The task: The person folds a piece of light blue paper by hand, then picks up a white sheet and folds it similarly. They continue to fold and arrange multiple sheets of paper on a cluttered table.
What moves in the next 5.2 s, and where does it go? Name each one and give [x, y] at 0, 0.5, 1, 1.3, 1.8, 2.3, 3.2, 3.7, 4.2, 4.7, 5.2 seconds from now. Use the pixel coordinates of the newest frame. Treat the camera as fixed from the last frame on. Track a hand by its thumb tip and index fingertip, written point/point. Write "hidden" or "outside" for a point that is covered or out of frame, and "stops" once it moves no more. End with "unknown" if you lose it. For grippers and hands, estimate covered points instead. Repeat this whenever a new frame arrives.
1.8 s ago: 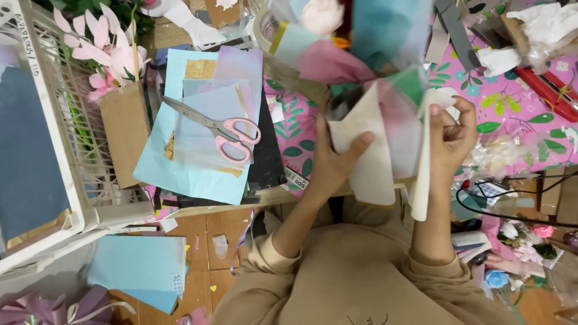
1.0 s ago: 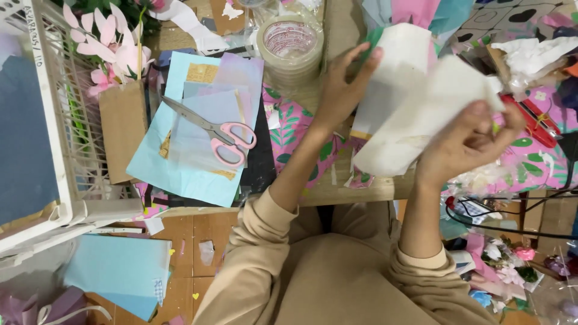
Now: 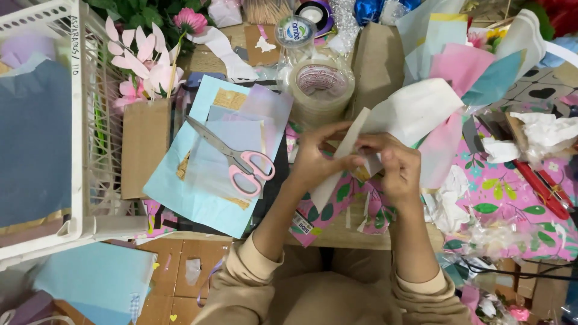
translucent white paper sheet: [341, 158] [341, 139] [352, 151] [350, 149] [353, 169] [343, 151] [354, 160] [353, 148] [360, 137] [357, 119] [343, 105]
left hand: [365, 163]/[356, 123] [328, 135]/[333, 133] [338, 138]/[343, 128] [329, 126]/[331, 116] [351, 133]/[351, 128] [285, 115]/[292, 124] [307, 119]/[311, 127] [304, 107]/[306, 116] [368, 129]/[353, 102] [367, 127]/[361, 119] [367, 131]/[364, 124]
right hand: [387, 146]/[358, 140] [365, 155]/[390, 136] [368, 138]/[372, 140] [379, 131]/[379, 129] [370, 142]/[363, 142] [395, 135]/[395, 142] [424, 135]/[427, 129] [421, 119]/[422, 118] [400, 122]/[397, 116] [391, 135]/[388, 131] [373, 136]/[374, 134]

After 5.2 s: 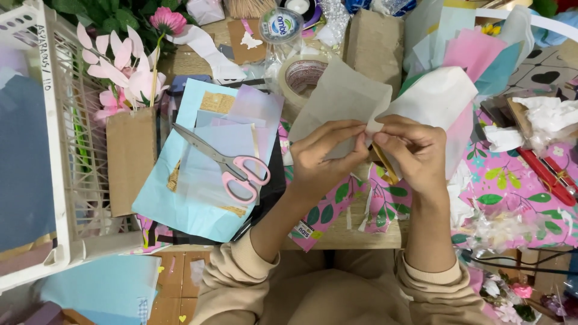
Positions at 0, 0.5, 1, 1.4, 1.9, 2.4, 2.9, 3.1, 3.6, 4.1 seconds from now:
translucent white paper sheet: [341, 107] [343, 105] [341, 117] [358, 139] [354, 179] [363, 148] [369, 73] [377, 72] [401, 77] [385, 69]
left hand: [368, 134]/[366, 128] [358, 131]/[357, 130] [328, 100]/[285, 78] [335, 105]/[330, 116] [352, 140]/[334, 150] [372, 161]/[352, 97] [368, 141]/[363, 117] [350, 131]/[363, 134] [367, 136]/[367, 131] [353, 126]/[353, 125]
right hand: [375, 136]/[375, 134] [362, 138]/[359, 134] [401, 127]/[390, 125] [435, 105]/[427, 91] [378, 135]/[380, 128] [402, 121]/[394, 127] [425, 121]/[417, 109] [413, 130]/[410, 115] [410, 131]/[397, 132] [381, 125]/[376, 143]

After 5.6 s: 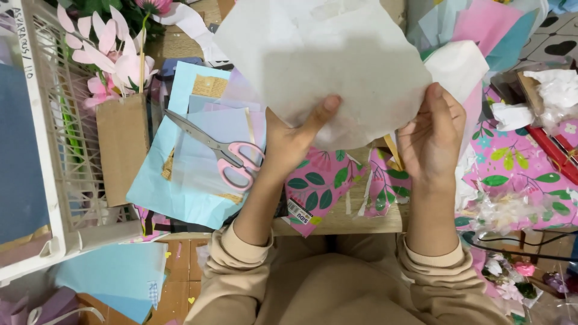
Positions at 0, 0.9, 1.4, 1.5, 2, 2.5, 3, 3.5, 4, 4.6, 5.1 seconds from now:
translucent white paper sheet: [325, 68] [346, 67] [344, 61] [346, 59] [357, 59] [351, 62] [344, 78] [320, 66] [320, 69] [323, 70] [357, 114]
left hand: [336, 97]/[328, 77] [335, 92]/[247, 63] [371, 129]/[368, 123] [370, 128]/[366, 120] [368, 124]/[367, 119] [367, 124]/[364, 116] [363, 122]/[363, 118] [351, 126]/[352, 123] [353, 128]/[353, 130] [355, 132]/[352, 125] [357, 129]/[282, 48]
right hand: [438, 90]/[417, 92] [415, 100]/[406, 122] [396, 108]/[395, 109] [398, 109]/[396, 111] [395, 107]/[392, 109] [377, 115]/[379, 121] [367, 115]/[369, 121] [358, 117]/[358, 123] [364, 117]/[363, 124] [363, 120]/[362, 125] [391, 112]/[386, 120]

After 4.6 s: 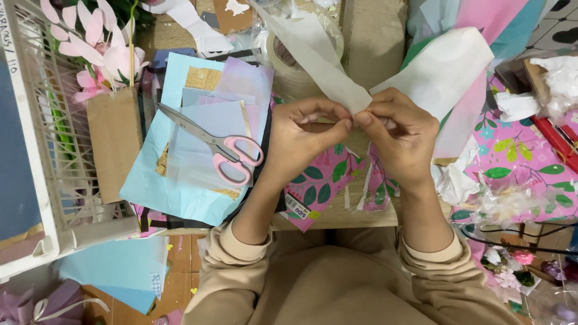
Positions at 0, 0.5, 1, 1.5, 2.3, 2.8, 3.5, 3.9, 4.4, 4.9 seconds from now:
translucent white paper sheet: [318, 58] [355, 104] [342, 105] [342, 152] [342, 184] [345, 180] [363, 156] [374, 154] [357, 156] [357, 151]
left hand: [352, 123]/[349, 117] [354, 120]/[273, 34] [328, 108]/[317, 115] [340, 133]/[335, 129] [315, 146]/[303, 162] [317, 149]/[303, 164] [322, 124]/[326, 129] [335, 136]/[337, 131] [319, 118]/[329, 113] [328, 117]/[333, 106]
right hand: [361, 111]/[360, 116] [390, 102]/[385, 110] [365, 128]/[370, 113] [389, 119]/[389, 114] [386, 147]/[381, 149] [370, 154]/[376, 150] [410, 127]/[414, 118] [422, 112]/[428, 110] [421, 108]/[418, 105] [423, 99]/[416, 97]

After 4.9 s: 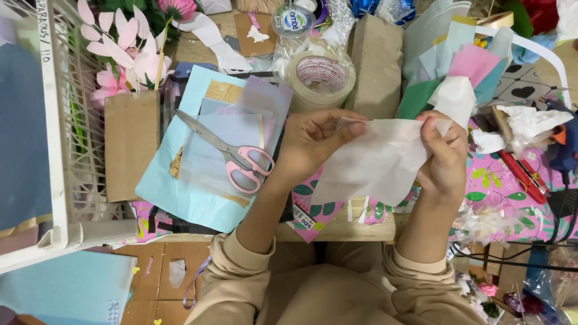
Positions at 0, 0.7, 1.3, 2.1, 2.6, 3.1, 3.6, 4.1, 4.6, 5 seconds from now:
translucent white paper sheet: [375, 161] [376, 163] [384, 165] [378, 164] [378, 167] [372, 164] [377, 172] [391, 151] [371, 184] [378, 177]
left hand: [363, 124]/[364, 116] [372, 126]/[371, 119] [380, 138]/[382, 132] [373, 155]/[367, 157] [373, 162]/[367, 165] [359, 140]/[363, 137] [373, 140]/[376, 148] [378, 154]/[370, 159] [382, 160]/[382, 158] [383, 164]/[382, 161]
right hand: [430, 121]/[421, 121] [398, 138]/[395, 135] [387, 141]/[384, 138] [374, 152]/[369, 151] [377, 159]/[370, 160] [390, 150]/[385, 151] [403, 147]/[398, 141] [402, 146]/[430, 137] [387, 160]/[395, 158] [386, 156]/[393, 160]

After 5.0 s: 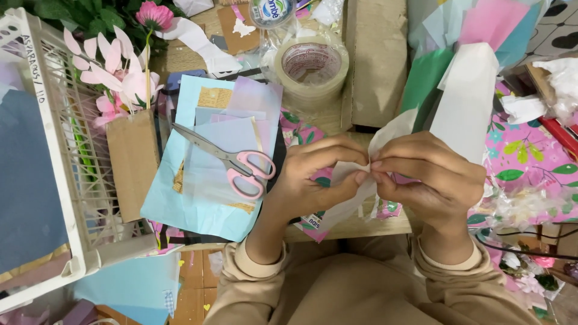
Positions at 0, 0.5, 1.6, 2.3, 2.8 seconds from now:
translucent white paper sheet: [363, 185] [346, 212] [339, 215] [341, 208] [355, 182]
left hand: [366, 171]/[365, 167] [364, 157]/[370, 156] [366, 163]/[371, 165] [364, 166]/[367, 167] [360, 166]/[359, 157]
right hand: [370, 160]/[379, 164] [366, 153]/[375, 155] [362, 154]/[369, 161] [379, 152]/[378, 152] [365, 174]/[392, 165]

